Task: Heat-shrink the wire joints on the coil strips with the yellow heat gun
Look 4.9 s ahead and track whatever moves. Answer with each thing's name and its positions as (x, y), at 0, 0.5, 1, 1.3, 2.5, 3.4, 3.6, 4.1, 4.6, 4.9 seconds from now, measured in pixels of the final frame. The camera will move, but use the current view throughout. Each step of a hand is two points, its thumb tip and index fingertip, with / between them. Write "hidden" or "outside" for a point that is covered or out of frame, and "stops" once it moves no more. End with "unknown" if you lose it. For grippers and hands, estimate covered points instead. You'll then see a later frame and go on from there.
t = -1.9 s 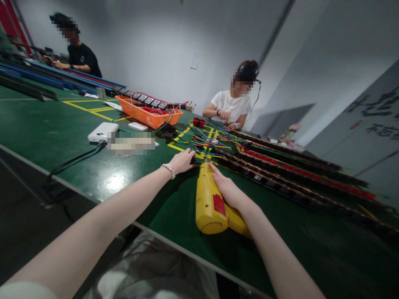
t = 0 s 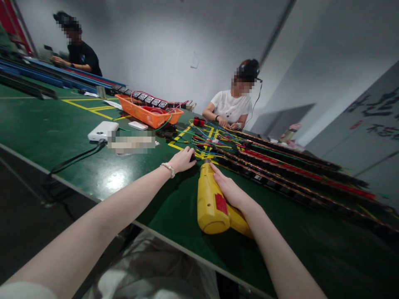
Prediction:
yellow heat gun: (213, 203) (215, 196) (213, 202) (209, 206) (213, 197) (208, 204) (208, 202) (213, 196) (208, 203) (207, 203)

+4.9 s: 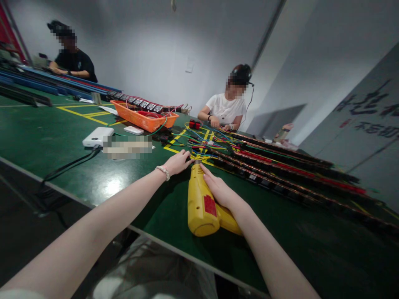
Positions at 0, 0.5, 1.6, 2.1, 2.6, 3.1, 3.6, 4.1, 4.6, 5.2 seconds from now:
yellow heat gun: (202, 204) (204, 199) (200, 207) (209, 195) stops
black connector with wires: hidden hidden hidden hidden (166, 134) (166, 134) (168, 137) (166, 135) (176, 151) (182, 153)
left hand: (194, 160)/(190, 159) (194, 160)/(190, 159) (192, 160)/(190, 158) (194, 160)/(190, 159) (191, 159)/(190, 151) (173, 142)/(170, 137) (171, 145)/(164, 136) (170, 138)/(165, 134) (177, 147)/(176, 149) (185, 158)/(183, 149)
right hand: (204, 174)/(201, 163) (208, 171)/(206, 162) (202, 176)/(199, 165) (214, 170)/(213, 161) stops

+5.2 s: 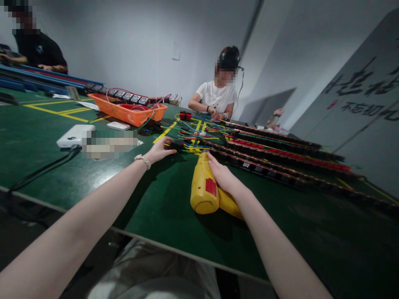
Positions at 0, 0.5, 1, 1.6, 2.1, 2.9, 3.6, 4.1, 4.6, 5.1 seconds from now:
yellow heat gun: (204, 187) (200, 193) (199, 196) (199, 196) (200, 196) (202, 197) (206, 185) (207, 192) (200, 198) (210, 186)
black connector with wires: (171, 146) (180, 150) (183, 156) (186, 159) stops
left hand: (176, 152)/(174, 142) (186, 156)/(183, 150) (181, 162)/(185, 155) (190, 164)/(188, 157) (190, 165)/(190, 156) (190, 165)/(189, 158) stops
right hand: (209, 160)/(208, 153) (204, 164)/(202, 155) (201, 165)/(198, 156) (202, 165)/(199, 156) (202, 165)/(199, 153) (201, 166)/(199, 154) (210, 160)/(210, 151) (207, 164)/(206, 153) (201, 167)/(199, 156) (213, 160)/(213, 150)

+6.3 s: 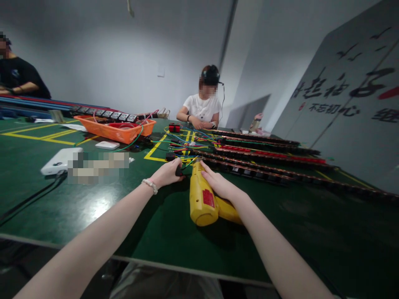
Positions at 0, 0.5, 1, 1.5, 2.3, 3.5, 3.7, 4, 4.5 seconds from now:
yellow heat gun: (203, 197) (201, 202) (193, 211) (204, 197) (196, 211) (201, 204) (197, 210) (196, 210) (204, 199)
right hand: (202, 170)/(201, 161) (200, 173)/(199, 163) (191, 181)/(192, 169) (205, 170)/(204, 161) (192, 180)/(190, 168) (198, 175)/(196, 165) (193, 179)/(192, 168) (192, 180)/(191, 167) (202, 172)/(202, 160)

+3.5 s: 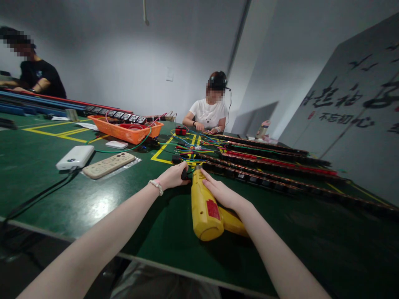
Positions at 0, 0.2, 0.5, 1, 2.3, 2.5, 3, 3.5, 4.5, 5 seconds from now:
yellow heat gun: (206, 209) (202, 215) (202, 215) (209, 204) (200, 214) (202, 206) (208, 200) (200, 214) (205, 200) (202, 211)
right hand: (204, 179)/(202, 169) (199, 183)/(198, 172) (198, 184)/(197, 171) (209, 177)/(209, 165) (199, 177)/(200, 194) (204, 175)/(204, 190) (211, 172)/(210, 186) (199, 180)/(198, 193) (208, 172)/(207, 188) (201, 178)/(200, 194)

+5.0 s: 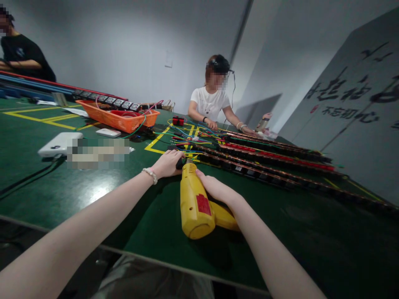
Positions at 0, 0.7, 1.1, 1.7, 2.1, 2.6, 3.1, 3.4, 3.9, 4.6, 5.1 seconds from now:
smartphone in beige case: (100, 154) (100, 154) (100, 154) (100, 154) (100, 154) (106, 152) (106, 141) (106, 130) (144, 188) (146, 209) (152, 212)
black connector with wires: (180, 163) (161, 150) (157, 146) (150, 141) (150, 141) (150, 141) (150, 141) (150, 141) hidden hidden hidden
left hand: (185, 170)/(185, 159) (163, 156)/(163, 151) (156, 145)/(164, 142) (190, 155)/(192, 153) (183, 162)/(184, 158) (116, 154)/(101, 150) unknown
right hand: (196, 170)/(196, 186) (196, 169)/(196, 184) (197, 169)/(194, 186) (197, 169)/(196, 187) (195, 171)/(194, 185) (196, 171)/(195, 187) (195, 172)/(197, 188) (197, 160)/(194, 161) (175, 176)/(169, 166) unknown

